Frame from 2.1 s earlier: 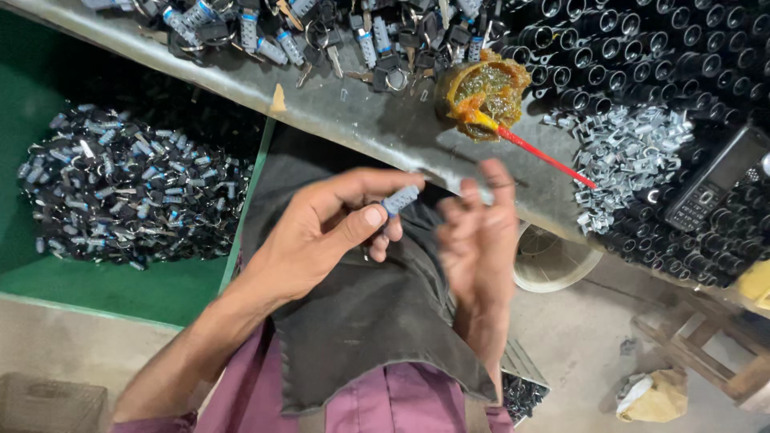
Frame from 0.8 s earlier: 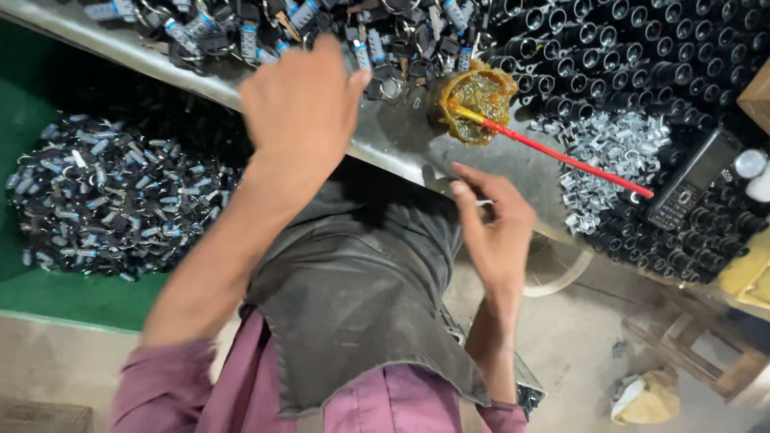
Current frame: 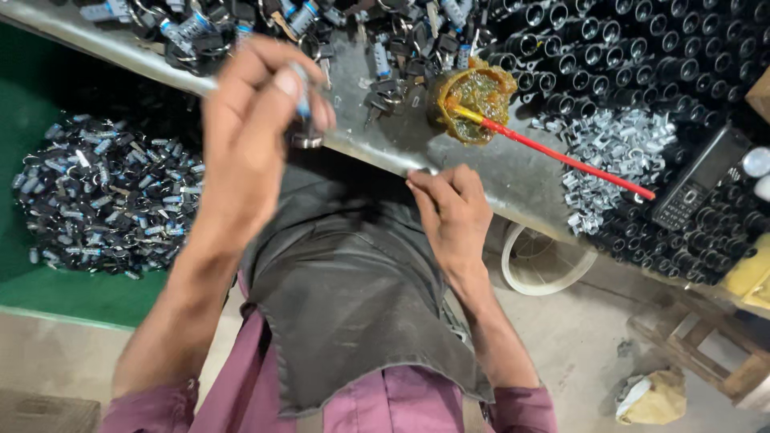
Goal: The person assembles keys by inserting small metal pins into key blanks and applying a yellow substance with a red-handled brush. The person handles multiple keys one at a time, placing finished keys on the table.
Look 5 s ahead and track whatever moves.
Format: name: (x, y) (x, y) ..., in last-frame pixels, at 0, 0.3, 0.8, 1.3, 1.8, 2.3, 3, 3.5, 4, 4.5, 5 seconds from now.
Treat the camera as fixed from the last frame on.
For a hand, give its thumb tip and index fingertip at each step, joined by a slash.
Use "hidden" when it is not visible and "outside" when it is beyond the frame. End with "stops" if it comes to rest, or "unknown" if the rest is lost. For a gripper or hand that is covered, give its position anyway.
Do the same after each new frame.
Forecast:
lock cylinder with keys: (301, 96) (389, 184) (400, 164) (401, 180) (405, 189) (408, 192) (405, 189) (402, 194) (327, 213) hidden hidden
lock cylinder with keys: (381, 60) (381, 60) (381, 60) (381, 60) (381, 60) (381, 60) (381, 60) (381, 60) (381, 60) (367, 116) (355, 167)
left hand: (304, 85)/(317, 85) (404, 189)/(403, 188) (407, 168)/(399, 163) (389, 189)/(405, 177) (394, 195)/(412, 186) (397, 197)/(415, 189) (386, 197)/(401, 190) (382, 199)/(398, 191) (328, 217)/(344, 192) (400, 53)/(370, 20) (353, 166)/(374, 163)
right hand: (410, 187)/(415, 171) (422, 203)/(435, 197) (419, 191)/(427, 186) (408, 197)/(422, 191) (412, 203)/(425, 197) (414, 204)/(431, 198) (427, 201)/(426, 192) (425, 207)/(425, 195) (410, 200)/(412, 176) (386, 172)/(397, 138) (403, 200)/(410, 192)

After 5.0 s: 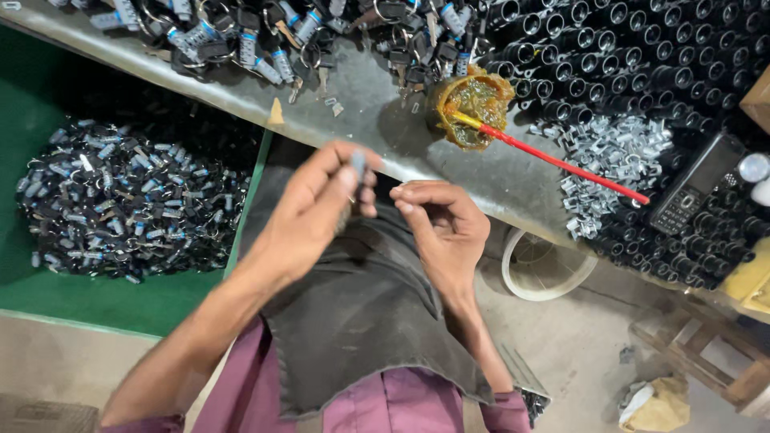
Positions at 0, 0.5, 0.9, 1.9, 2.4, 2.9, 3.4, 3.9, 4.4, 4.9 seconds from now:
red-handled brush: (550, 158) (550, 158) (550, 158) (568, 191) (541, 168) (541, 168) (541, 168) (541, 168) (541, 168) (559, 165)
lock cylinder with keys: (356, 171) (382, 204) (386, 208) (420, 145) hidden hidden hidden hidden hidden hidden
lock cylinder with keys: hidden hidden hidden hidden hidden hidden hidden (341, 137) (389, 198) (410, 152)
left hand: (354, 171)/(375, 168) (369, 198)/(392, 198) (372, 201)/(401, 204) (386, 156)/(404, 153) (246, 200)/(229, 189) (364, 99)/(341, 95) (441, 30)/(453, 16) (326, 136)/(357, 143) (374, 208)/(393, 202) (389, 162)/(398, 153)
right hand: (403, 204)/(410, 196) (393, 212)/(403, 206) (393, 221)/(420, 197) (559, 182)/(561, 169) (429, 192)/(435, 164) (414, 194)/(417, 182) (411, 214)/(417, 213) (410, 206)/(420, 203) (394, 213)/(406, 207) (561, 166)/(561, 157)

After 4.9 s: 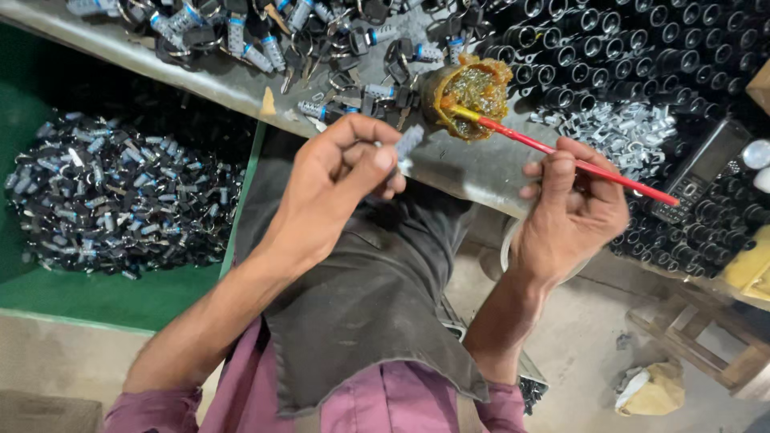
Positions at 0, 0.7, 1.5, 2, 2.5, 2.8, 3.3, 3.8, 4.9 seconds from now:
red-handled brush: (562, 154) (496, 143) (496, 143) (496, 143) (496, 143) (496, 143) (496, 143) (496, 143) (588, 189)
lock cylinder with keys: (408, 142) (296, 213) hidden hidden hidden hidden hidden hidden hidden
lock cylinder with keys: hidden hidden (227, 29) (386, 191) (394, 191) (398, 191) (406, 190) (399, 191) (425, 154)
left hand: (386, 152)/(395, 143) (308, 218)/(312, 199) (242, 48)/(198, 20) (426, 197)/(425, 192) (429, 168)/(413, 167) (428, 164)/(406, 159) (395, 199)/(413, 164) (386, 205)/(399, 186) (403, 162)/(415, 157)
right hand: (563, 155)/(563, 145) (505, 171)/(502, 158) (431, 188)/(440, 175) (434, 212)/(449, 207) (427, 187)/(437, 186) (446, 183)/(457, 183) (434, 208)/(447, 201) (408, 209)/(420, 202) (590, 197)/(591, 184)

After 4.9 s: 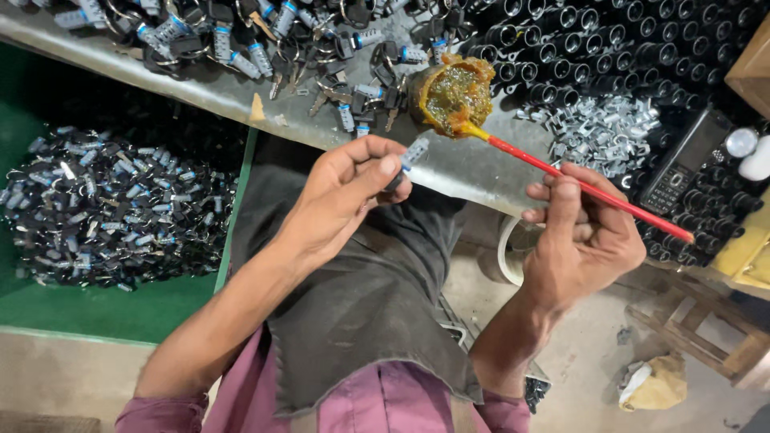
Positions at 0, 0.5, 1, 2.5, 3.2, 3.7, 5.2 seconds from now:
red-handled brush: (574, 182) (572, 167) (531, 147) (531, 147) (531, 147) (592, 168) (493, 131)
lock cylinder with keys: (362, 129) (362, 129) (362, 129) (384, 198) (391, 193) (413, 122) hidden
lock cylinder with keys: (368, 90) (368, 90) (368, 90) (368, 90) (368, 90) (368, 90) (361, 178)
left hand: (391, 162)/(403, 157) (379, 160)/(400, 152) (280, 183)/(304, 163) (369, 203)/(393, 192) (370, 207)/(388, 189) (386, 131)/(405, 128) (354, 189)/(384, 170)
right hand: (576, 189)/(577, 177) (564, 165)/(557, 152) (394, 190)/(401, 159) (400, 211)/(411, 204) (490, 177)/(500, 146) (579, 156)/(578, 144) (435, 197)/(438, 188)

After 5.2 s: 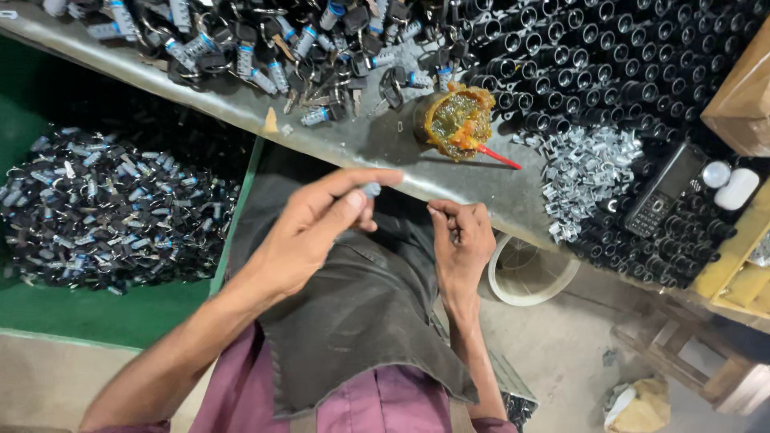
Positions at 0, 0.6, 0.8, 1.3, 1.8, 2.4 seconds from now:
red-handled brush: (491, 153) (491, 153) (491, 153) (491, 153) (570, 197) (547, 210)
lock cylinder with keys: (368, 191) (402, 209) (405, 212) (411, 231) (411, 174) (421, 161)
left hand: (362, 201)/(390, 185) (390, 216)/(403, 209) (391, 216)/(409, 210) (397, 232)/(420, 223) (389, 179)/(400, 177) (409, 151)/(428, 158)
right hand: (434, 212)/(437, 204) (406, 219)/(418, 217) (407, 223)/(421, 221) (448, 241)/(456, 198) (569, 202)/(568, 195) (560, 213)/(557, 205)

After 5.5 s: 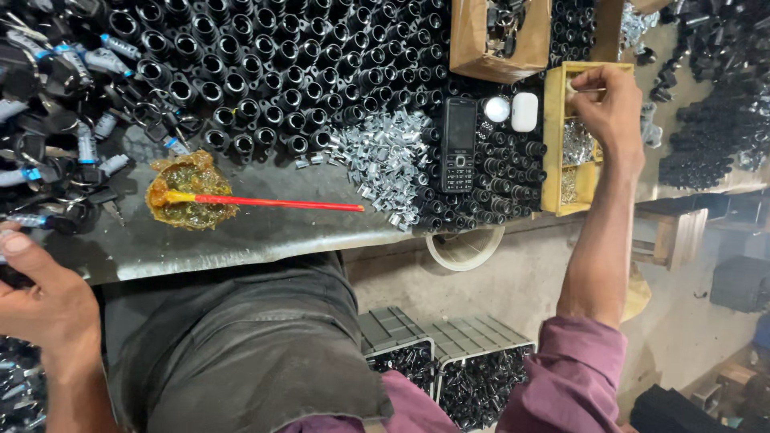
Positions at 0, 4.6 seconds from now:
lock cylinder with keys: (26, 220) outside
left hand: (6, 236)/(22, 217) outside

